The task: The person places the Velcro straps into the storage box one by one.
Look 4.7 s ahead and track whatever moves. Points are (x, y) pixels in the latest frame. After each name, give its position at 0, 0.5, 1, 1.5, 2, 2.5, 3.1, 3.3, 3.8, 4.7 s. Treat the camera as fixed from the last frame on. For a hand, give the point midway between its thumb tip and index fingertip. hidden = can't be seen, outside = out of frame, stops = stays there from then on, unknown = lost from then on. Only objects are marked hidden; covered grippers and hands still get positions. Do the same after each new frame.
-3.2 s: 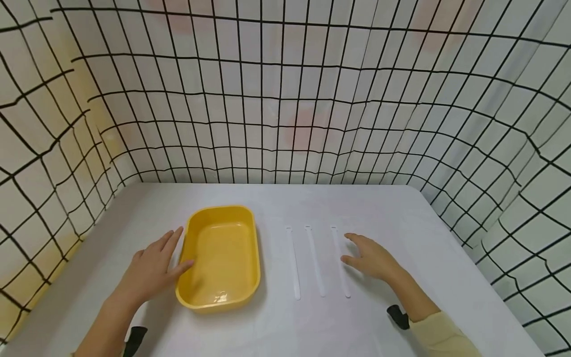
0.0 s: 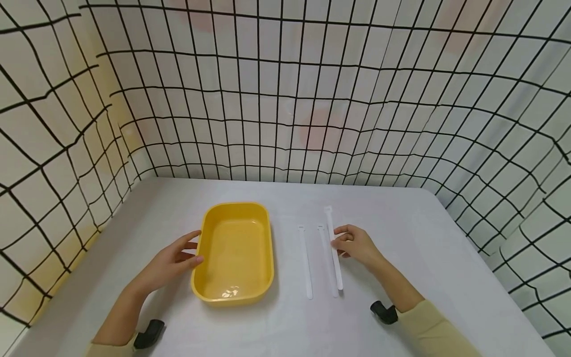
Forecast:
white Velcro strap: (335, 248) (314, 241) (292, 242) (277, 243) (264, 242) (251, 244) (242, 247) (239, 248) (232, 250) (222, 256)
right hand: (336, 237) (316, 230) (295, 231) (281, 230) (268, 230) (256, 232) (247, 234) (244, 235) (237, 237) (228, 244)

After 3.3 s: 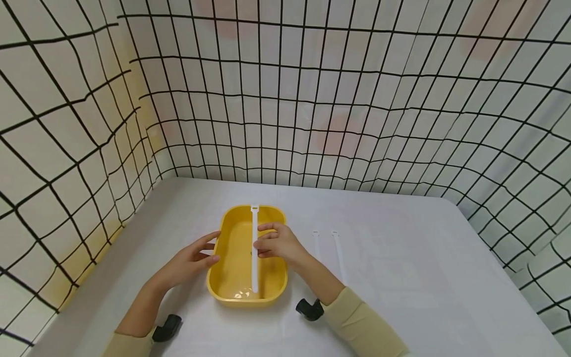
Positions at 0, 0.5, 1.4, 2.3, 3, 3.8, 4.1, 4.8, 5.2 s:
white Velcro strap: (255, 249) (248, 251) (238, 256) (232, 256) (229, 261) stops
right hand: (260, 236) (253, 238) (244, 244) (238, 247) (235, 252) (238, 255) (237, 256) (239, 249) (242, 241)

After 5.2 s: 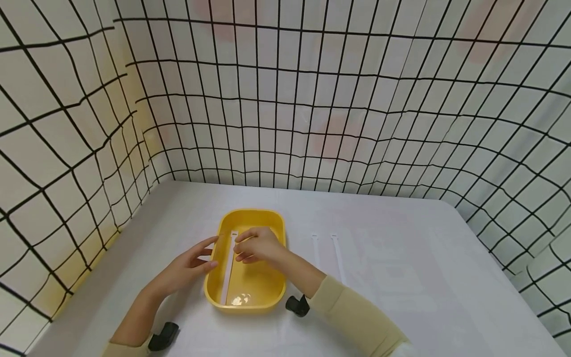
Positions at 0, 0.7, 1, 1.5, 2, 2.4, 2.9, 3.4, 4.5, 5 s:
right hand: (240, 245) (262, 241) (273, 242) (290, 245) (308, 251) (324, 254) (336, 251) (344, 252) (344, 259) (343, 258)

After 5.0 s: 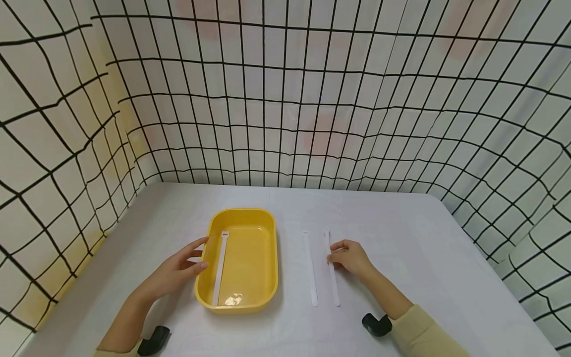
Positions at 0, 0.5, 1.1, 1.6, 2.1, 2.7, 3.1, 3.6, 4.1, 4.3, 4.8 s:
white Velcro strap: (332, 267) (327, 263) (319, 256) (309, 251) (296, 246) (283, 245) (274, 246) (264, 247) (256, 248) (253, 249) (246, 252)
right hand: (333, 254) (329, 248) (322, 241) (312, 237) (300, 232) (286, 232) (277, 232) (268, 232) (261, 233) (258, 234) (251, 236)

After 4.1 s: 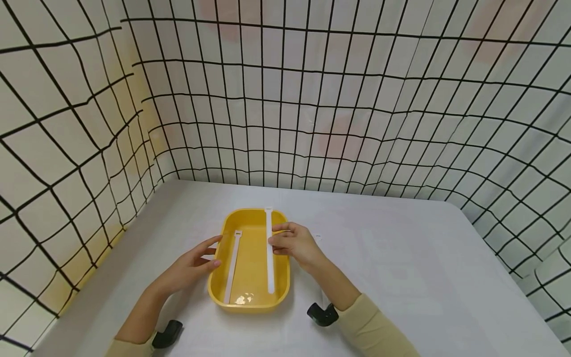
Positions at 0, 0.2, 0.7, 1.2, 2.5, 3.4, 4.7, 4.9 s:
white Velcro strap: (269, 249) (267, 250) (259, 252) (253, 255) (243, 261) stops
right hand: (275, 234) (271, 235) (264, 237) (258, 241) (248, 248) (249, 257) stops

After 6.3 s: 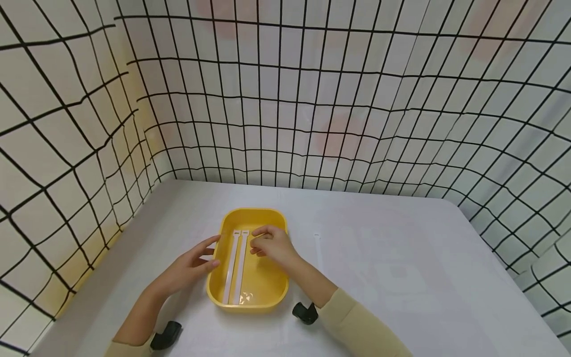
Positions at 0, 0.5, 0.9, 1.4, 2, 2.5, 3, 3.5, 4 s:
right hand: (256, 238) (273, 236) (289, 236) (308, 240) (325, 243) (327, 246) (324, 252) stops

